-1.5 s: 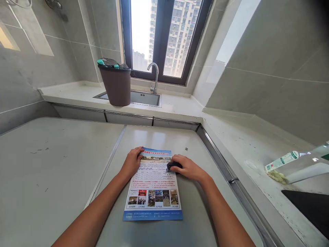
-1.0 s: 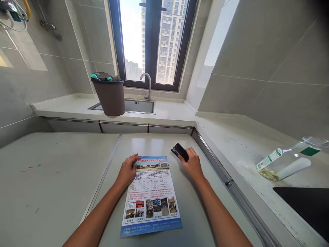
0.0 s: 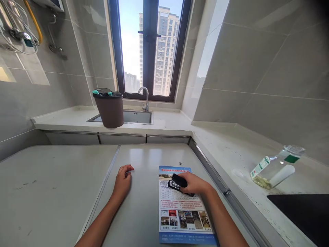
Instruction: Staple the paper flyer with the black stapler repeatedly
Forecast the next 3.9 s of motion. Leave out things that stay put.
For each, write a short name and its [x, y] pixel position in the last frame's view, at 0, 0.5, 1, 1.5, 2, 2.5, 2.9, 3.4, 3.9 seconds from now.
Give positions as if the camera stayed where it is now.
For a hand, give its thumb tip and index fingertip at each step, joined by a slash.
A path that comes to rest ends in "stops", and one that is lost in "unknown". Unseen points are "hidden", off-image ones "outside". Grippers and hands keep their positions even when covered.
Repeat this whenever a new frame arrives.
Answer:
left hand: [130, 173]/[133, 169] [127, 197]/[120, 196] [131, 198]/[128, 198] [130, 194]/[126, 192] [129, 192]/[125, 189] [131, 190]/[125, 188] [131, 190]/[125, 188] [129, 193]/[124, 191] [129, 199]/[127, 198]
right hand: [182, 189]/[179, 185] [183, 165]/[192, 173] [180, 170]/[189, 177] [177, 169]/[186, 175] [177, 167]/[186, 173] [176, 170]/[186, 172] [177, 170]/[186, 173] [178, 169]/[188, 173] [179, 166]/[186, 172]

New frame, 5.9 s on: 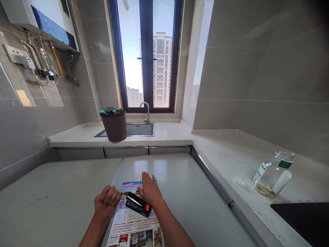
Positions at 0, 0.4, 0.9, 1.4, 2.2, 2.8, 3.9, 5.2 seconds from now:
black stapler: [138, 204] [138, 204] [138, 204] [144, 204] [163, 201] [163, 199] [161, 198] [158, 187]
printed paper flyer: [136, 219] [166, 216] stops
left hand: [111, 193]/[103, 201] [110, 193]/[103, 202] [110, 192]/[103, 200] [124, 194]/[116, 196] [154, 213]/[153, 199] [152, 210]/[155, 201] [154, 210]/[153, 204] [141, 187]/[143, 181]
right hand: [138, 187]/[142, 173] [164, 179]/[164, 183] [180, 178]/[180, 182] [150, 219]/[148, 206] [167, 206]/[165, 200] [170, 202]/[167, 195] [169, 197]/[166, 188] [168, 190]/[158, 187]

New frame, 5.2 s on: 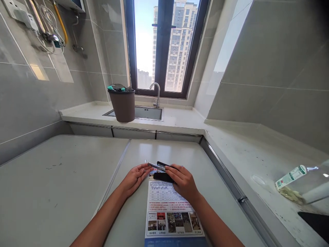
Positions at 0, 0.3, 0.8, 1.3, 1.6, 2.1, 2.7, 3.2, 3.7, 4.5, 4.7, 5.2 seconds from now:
black stapler: [164, 172] [172, 170] [167, 178] stops
left hand: [146, 168]/[149, 164] [142, 163]/[142, 162] [151, 170]/[152, 165] [161, 184]/[162, 178] [157, 176]/[157, 171] [142, 171]/[148, 163] [143, 171]/[149, 167] [143, 170]/[149, 167] [143, 169]/[143, 169] [149, 179]/[149, 179] [148, 173]/[147, 174] [153, 170]/[152, 177]
right hand: [174, 176]/[164, 172] [172, 176]/[173, 170] [168, 182]/[168, 169] [161, 187]/[154, 186] [173, 177]/[165, 174] [190, 161]/[189, 161] [189, 163]/[188, 163] [188, 164]/[187, 164] [189, 163]/[186, 159] [168, 179]/[166, 171] stops

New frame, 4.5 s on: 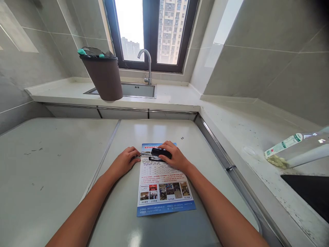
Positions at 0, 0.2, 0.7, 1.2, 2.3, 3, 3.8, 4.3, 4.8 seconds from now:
left hand: [140, 157]/[141, 157] [138, 152]/[137, 153] [143, 148]/[143, 155] [142, 148]/[144, 153] [145, 151]/[148, 147] [145, 155]/[150, 153] [144, 155]/[149, 155] [147, 161]/[146, 155] [141, 147]/[140, 150]
right hand: [159, 156]/[157, 149] [158, 158]/[156, 149] [158, 158]/[156, 150] [158, 158]/[156, 150] [159, 158]/[156, 150] [159, 158]/[156, 150] [159, 158]/[156, 150] [157, 163]/[155, 157] [158, 156]/[158, 149]

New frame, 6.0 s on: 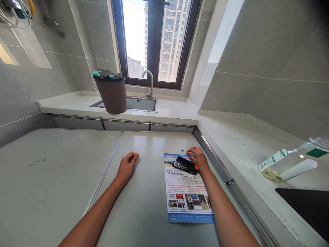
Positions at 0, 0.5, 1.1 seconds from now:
printed paper flyer: [186, 186] [180, 193] [131, 189]
left hand: [139, 155]/[137, 161] [123, 157]/[117, 164] [104, 157]/[103, 163]
right hand: [187, 152]/[186, 153] [177, 156]/[172, 152] [143, 160]/[133, 151]

